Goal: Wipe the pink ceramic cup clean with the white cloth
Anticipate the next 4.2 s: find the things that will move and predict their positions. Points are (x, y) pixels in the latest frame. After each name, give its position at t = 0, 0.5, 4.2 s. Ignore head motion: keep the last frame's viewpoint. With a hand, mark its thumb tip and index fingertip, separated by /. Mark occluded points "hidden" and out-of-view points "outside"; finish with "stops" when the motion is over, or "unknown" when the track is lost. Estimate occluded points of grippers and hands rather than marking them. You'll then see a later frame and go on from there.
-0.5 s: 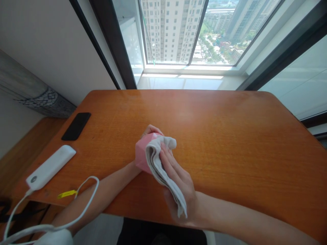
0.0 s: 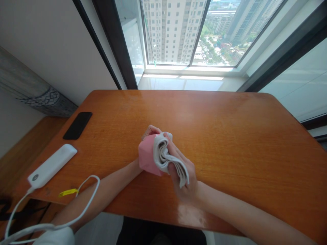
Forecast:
pink faceted ceramic cup: (148, 154) (150, 156) (168, 161)
white cloth: (168, 158) (169, 150) (182, 142)
right hand: (167, 172)/(165, 144) (172, 149)/(165, 134) (183, 147)/(169, 146)

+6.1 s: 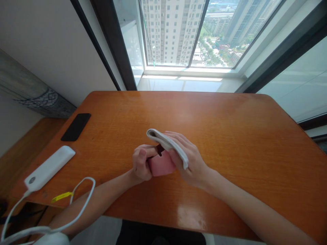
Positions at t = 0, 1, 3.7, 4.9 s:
pink faceted ceramic cup: hidden (172, 144) (159, 137) (160, 139)
white cloth: (169, 144) (190, 147) (166, 155) (169, 156)
right hand: (168, 158)/(156, 140) (193, 130)/(183, 139) (170, 138)/(170, 158) (168, 157)/(166, 160)

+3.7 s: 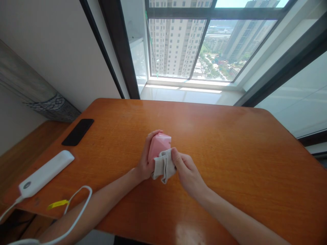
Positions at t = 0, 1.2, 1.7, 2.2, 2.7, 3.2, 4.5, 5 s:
pink faceted ceramic cup: (159, 147) (160, 148) (159, 151) (157, 150) (159, 149) (163, 153) (156, 149) (161, 155)
white cloth: (165, 165) (168, 166) (174, 159) (175, 158) (177, 157) hidden (173, 156) (179, 157)
left hand: (157, 158)/(159, 132) (151, 149)/(162, 135) (154, 156)/(159, 135) (149, 143)/(161, 134) (153, 147)/(157, 131) (167, 172)/(165, 145) (153, 146)/(156, 133) (161, 163)/(165, 141)
right hand: (170, 149)/(169, 168) (167, 168)/(165, 171) (161, 174)/(166, 160) unknown

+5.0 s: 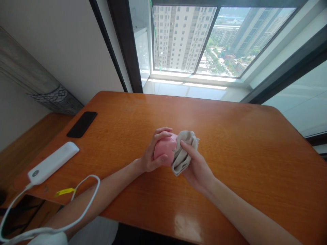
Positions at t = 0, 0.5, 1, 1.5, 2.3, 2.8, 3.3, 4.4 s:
white cloth: (184, 152) (173, 164) (190, 148) (176, 161) (187, 150) (174, 168) (186, 149) (184, 155)
left hand: (167, 157)/(171, 135) (162, 143)/(174, 134) (170, 164)/(166, 128) (164, 143)/(171, 128) (168, 156)/(167, 130) (161, 141)/(173, 130) (166, 153)/(165, 125) (165, 151)/(169, 129)
right hand: (178, 143)/(175, 143) (172, 170)/(174, 174) (179, 154)/(179, 146) (171, 162)/(173, 168) (177, 155)/(177, 145) (169, 165)/(170, 171) (176, 154)/(177, 147) (173, 158)/(176, 153)

